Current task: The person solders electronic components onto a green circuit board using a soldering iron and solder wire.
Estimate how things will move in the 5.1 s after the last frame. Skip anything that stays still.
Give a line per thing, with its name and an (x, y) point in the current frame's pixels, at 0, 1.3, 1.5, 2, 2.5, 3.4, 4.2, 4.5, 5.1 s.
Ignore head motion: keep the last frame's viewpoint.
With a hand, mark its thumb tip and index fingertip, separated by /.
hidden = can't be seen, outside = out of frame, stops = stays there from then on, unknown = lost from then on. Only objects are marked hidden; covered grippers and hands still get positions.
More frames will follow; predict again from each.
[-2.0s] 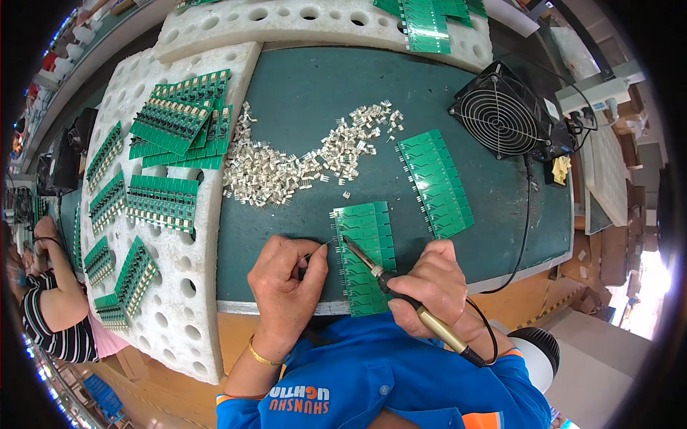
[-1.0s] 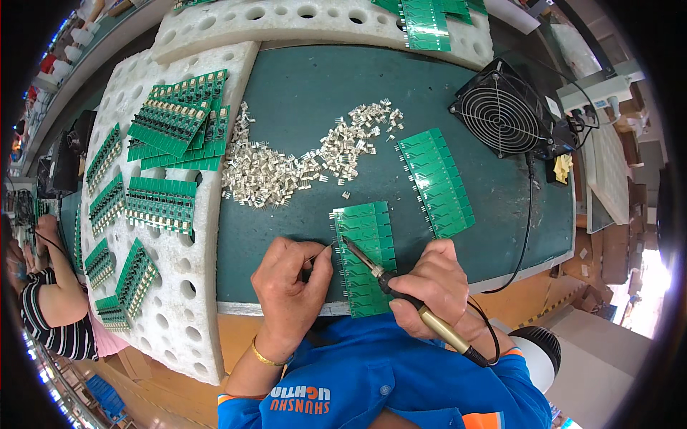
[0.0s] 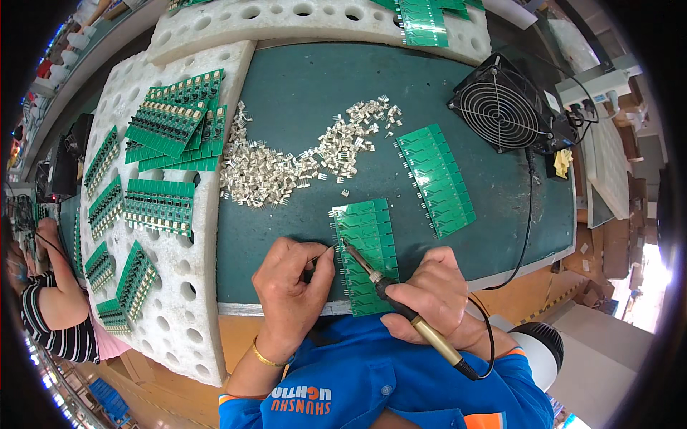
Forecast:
right hand: (375, 315)/(390, 290) (387, 309)/(398, 288) (388, 306)/(397, 287) (386, 304)/(395, 289) (386, 304)/(394, 290) (380, 318)/(389, 300) stops

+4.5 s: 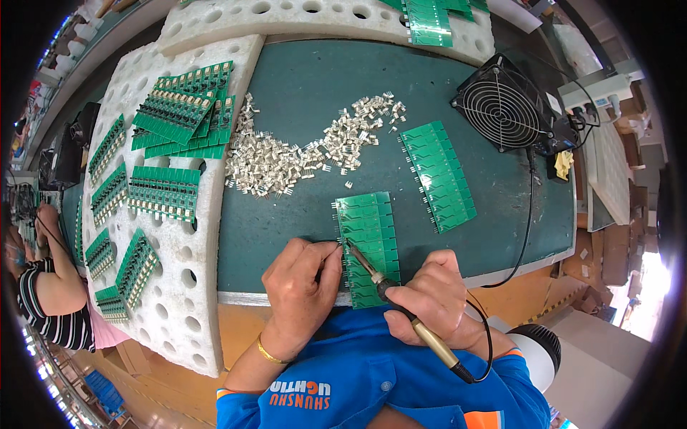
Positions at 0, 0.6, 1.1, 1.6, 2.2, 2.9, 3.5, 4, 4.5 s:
soldering iron with gold and black handle: (409, 315) (409, 318) (414, 318) (422, 287) (425, 280) (420, 314) (418, 313) (426, 303) (419, 308)
thin silver solder wire: (340, 246) (341, 246) (333, 249) (369, 290) (374, 314) (334, 281) stops
left hand: (333, 249)/(333, 248) (335, 251)/(335, 250) (328, 255)/(328, 252) (362, 298)/(352, 294) (359, 320)/(348, 323) (329, 292)/(323, 302) stops
right hand: (381, 309)/(391, 291) (382, 311)/(392, 296) (388, 312)/(395, 296) (394, 327)/(400, 284) (397, 293)/(411, 279) (398, 315)/(400, 299) (397, 308)/(398, 294) stops

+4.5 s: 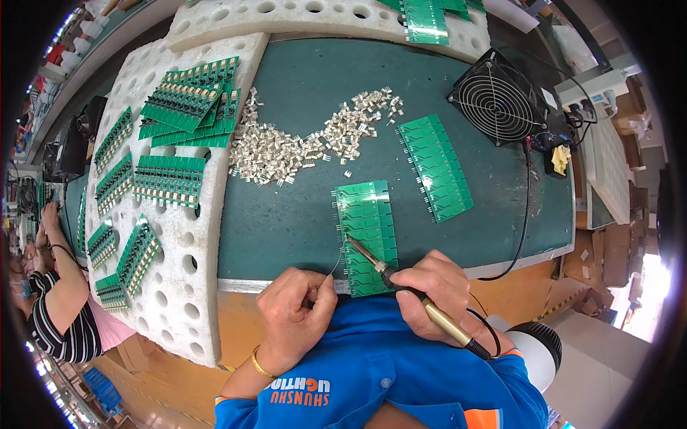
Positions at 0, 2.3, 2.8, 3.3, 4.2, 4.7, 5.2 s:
soldering iron with gold and black handle: (416, 295) (413, 308) stops
right hand: (393, 291)/(397, 275) (384, 313)/(393, 287) (383, 313)/(394, 287) (388, 317)/(398, 289) (391, 316)/(401, 291) (390, 307)/(397, 289) (395, 302)/(396, 290)

